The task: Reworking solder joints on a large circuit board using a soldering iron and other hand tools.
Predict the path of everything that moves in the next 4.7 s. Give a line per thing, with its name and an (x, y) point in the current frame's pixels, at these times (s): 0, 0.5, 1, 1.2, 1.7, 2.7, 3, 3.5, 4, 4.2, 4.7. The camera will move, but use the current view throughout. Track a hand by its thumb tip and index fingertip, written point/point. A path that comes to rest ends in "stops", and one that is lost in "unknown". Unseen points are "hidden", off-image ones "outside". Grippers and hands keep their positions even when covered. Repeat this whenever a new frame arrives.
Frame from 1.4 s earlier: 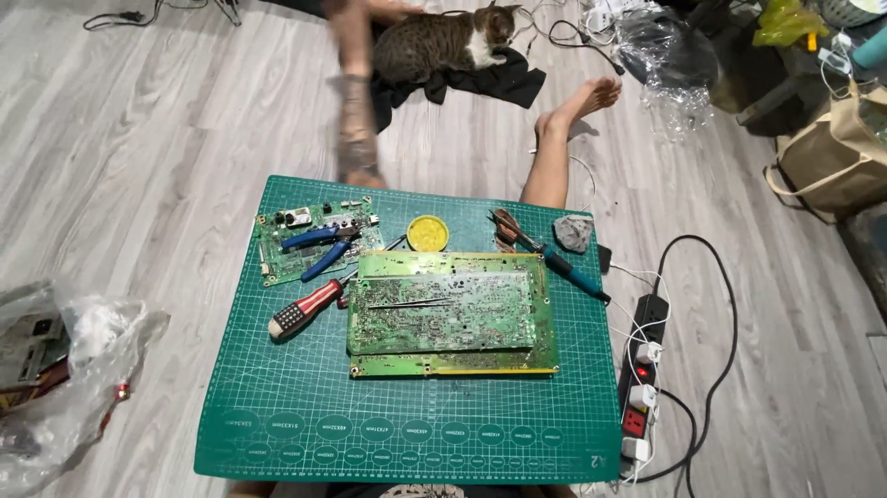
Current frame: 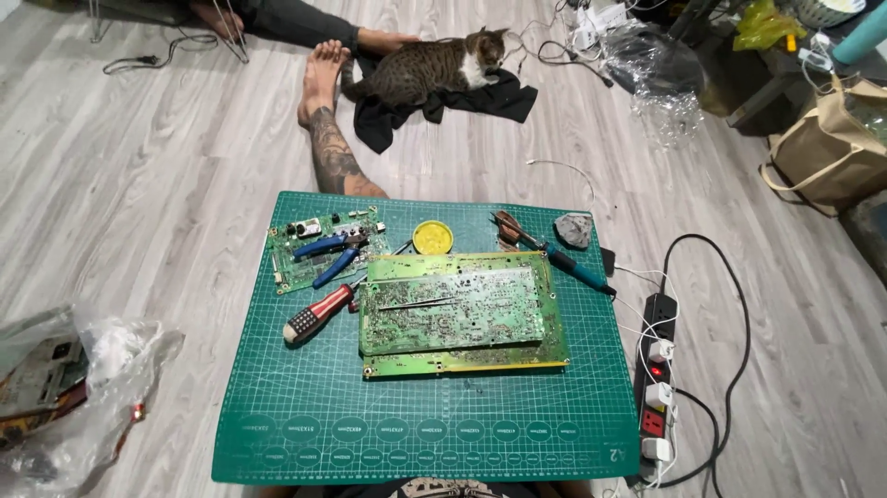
thin metal tweezers: (417, 303) (417, 303) (417, 303) (417, 303) (417, 303) (417, 303) (417, 303) (417, 303) (442, 297) stops

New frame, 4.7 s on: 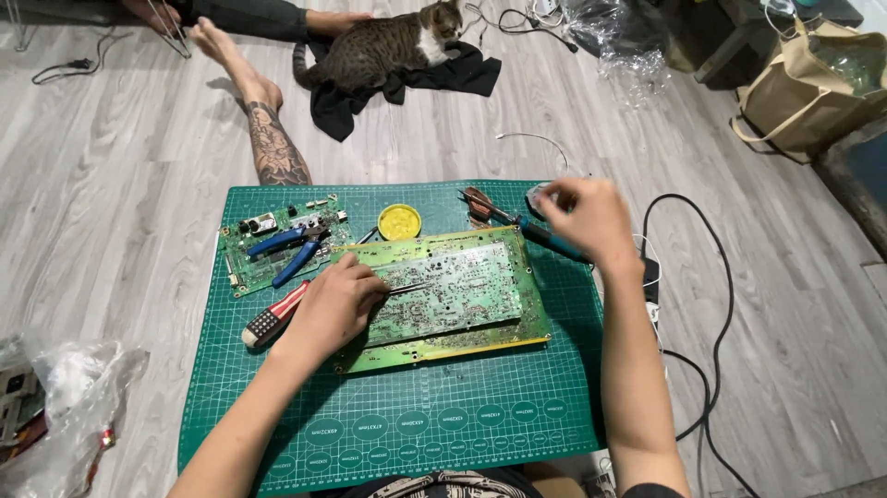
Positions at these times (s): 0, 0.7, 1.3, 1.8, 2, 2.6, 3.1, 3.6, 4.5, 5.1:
teal-handled soldering iron: (529, 228) (529, 228) (529, 228) (529, 228) (529, 228) (519, 237) (521, 239) (519, 211) (515, 241) (510, 249)
left hand: (380, 295)/(382, 298) (377, 296)/(389, 253) (375, 299)/(389, 260) (379, 297)/(378, 290) (376, 297)/(374, 293) (375, 296)/(376, 291) (376, 296)/(377, 289) (380, 296)/(383, 290) (384, 292)/(386, 295) (384, 294)/(387, 299)
right hand: (545, 204)/(544, 201) (534, 195)/(531, 161) (574, 176)/(608, 159) (545, 209)/(548, 189) (552, 223)/(548, 216) (550, 249)/(547, 231) (552, 246)/(548, 229) (543, 220)/(549, 194) (547, 237)/(526, 225) (544, 239)/(522, 229)

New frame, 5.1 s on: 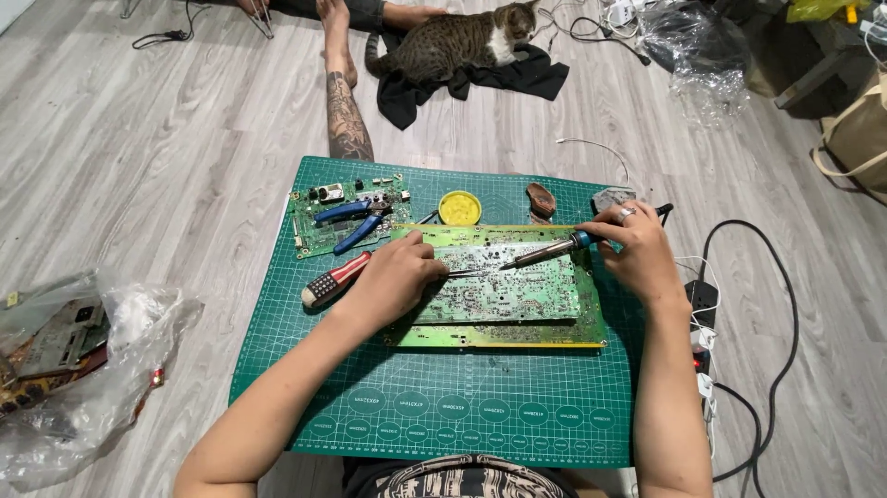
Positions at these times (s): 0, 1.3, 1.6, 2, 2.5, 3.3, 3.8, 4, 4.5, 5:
teal-handled soldering iron: (579, 239) (588, 215) (583, 226) (583, 229) (588, 243) (590, 249) (584, 250) stops
thin metal tweezers: (456, 273) (452, 273) (451, 272) (451, 273) (450, 272) (433, 279) stops
left hand: (437, 274)/(440, 279) (438, 272)/(437, 277) (438, 272)/(437, 278) (436, 272)/(437, 276) (434, 272)/(437, 278) (415, 247)/(425, 236) (343, 206)/(340, 207) (333, 206)/(333, 206) (348, 243)/(338, 208) (348, 246)/(333, 202)
right hand: (601, 241)/(581, 228) (601, 214)/(607, 208) (591, 224)/(614, 189) (599, 223)/(598, 210) (582, 227)/(593, 229) (590, 221)/(592, 239) (585, 225)/(589, 240) stops

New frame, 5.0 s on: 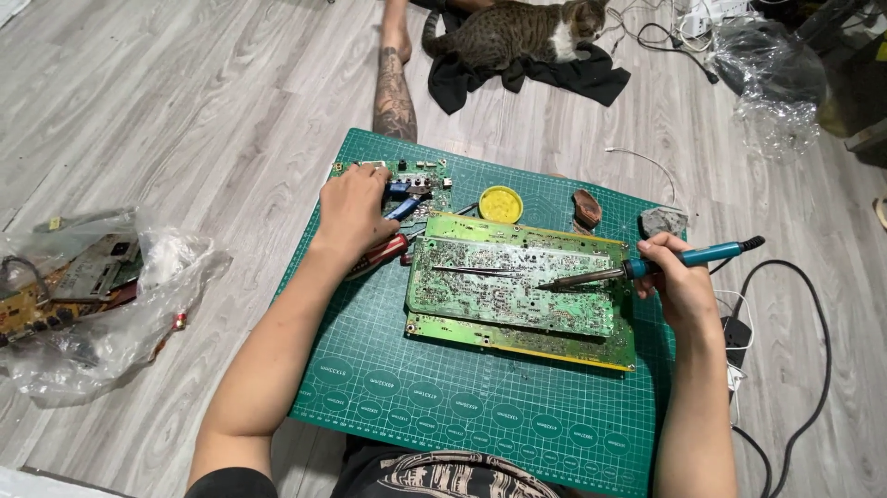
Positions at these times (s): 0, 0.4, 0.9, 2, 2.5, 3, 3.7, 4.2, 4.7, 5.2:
blue-handled cutting pliers: (398, 196) (373, 176) (382, 173) (396, 222) (415, 232) (422, 211) (410, 182) (403, 176) (413, 191) (417, 206)
left hand: (393, 224)/(384, 177) (373, 206)/(358, 167) (381, 203)/(365, 156) (426, 187)/(431, 164) (448, 214)/(447, 162) (438, 224)/(444, 185) (432, 187)/(425, 173) (413, 187)/(413, 167) (421, 203)/(419, 175) (416, 203)/(417, 202)

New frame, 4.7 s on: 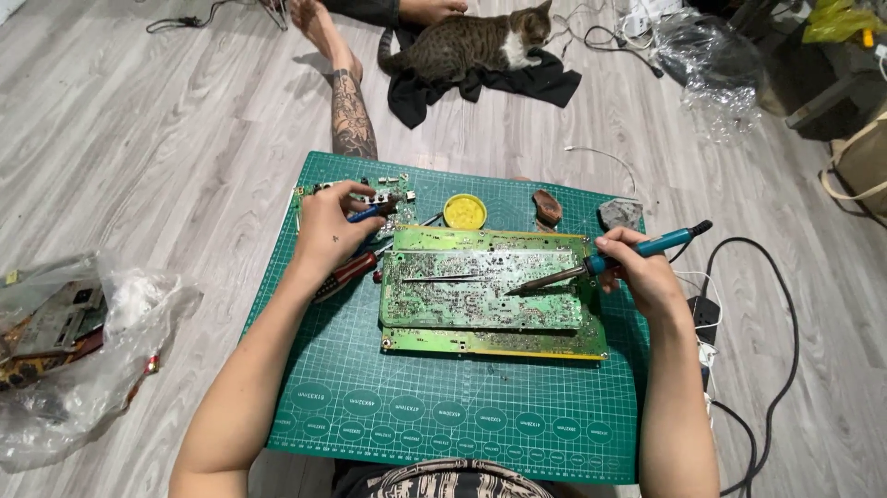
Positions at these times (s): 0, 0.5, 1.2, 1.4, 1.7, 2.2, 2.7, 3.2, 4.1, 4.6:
blue-handled cutting pliers: (369, 212) (375, 225) (363, 232) stops
thin metal tweezers: (443, 278) (443, 278) (443, 278) (443, 278) (458, 276) (459, 279) (460, 282) (462, 266) (463, 276) (458, 268)
left hand: (379, 222)/(374, 195) (375, 223)/(376, 221) (446, 294)/(439, 282) (442, 292)/(437, 287) (441, 287)/(440, 280) (441, 281)/(441, 278) (444, 268)/(454, 271) (439, 260)/(445, 264) (439, 272)/(441, 272) (437, 264)/(438, 264)
right hand: (600, 239)/(599, 253) (600, 238)/(599, 251) (599, 239)/(603, 256) (601, 239)/(606, 259) (598, 240)/(604, 261) (599, 239)/(604, 258) (600, 239)/(604, 259) (596, 239)/(603, 260) (621, 223)/(608, 252) (616, 226)/(606, 246)

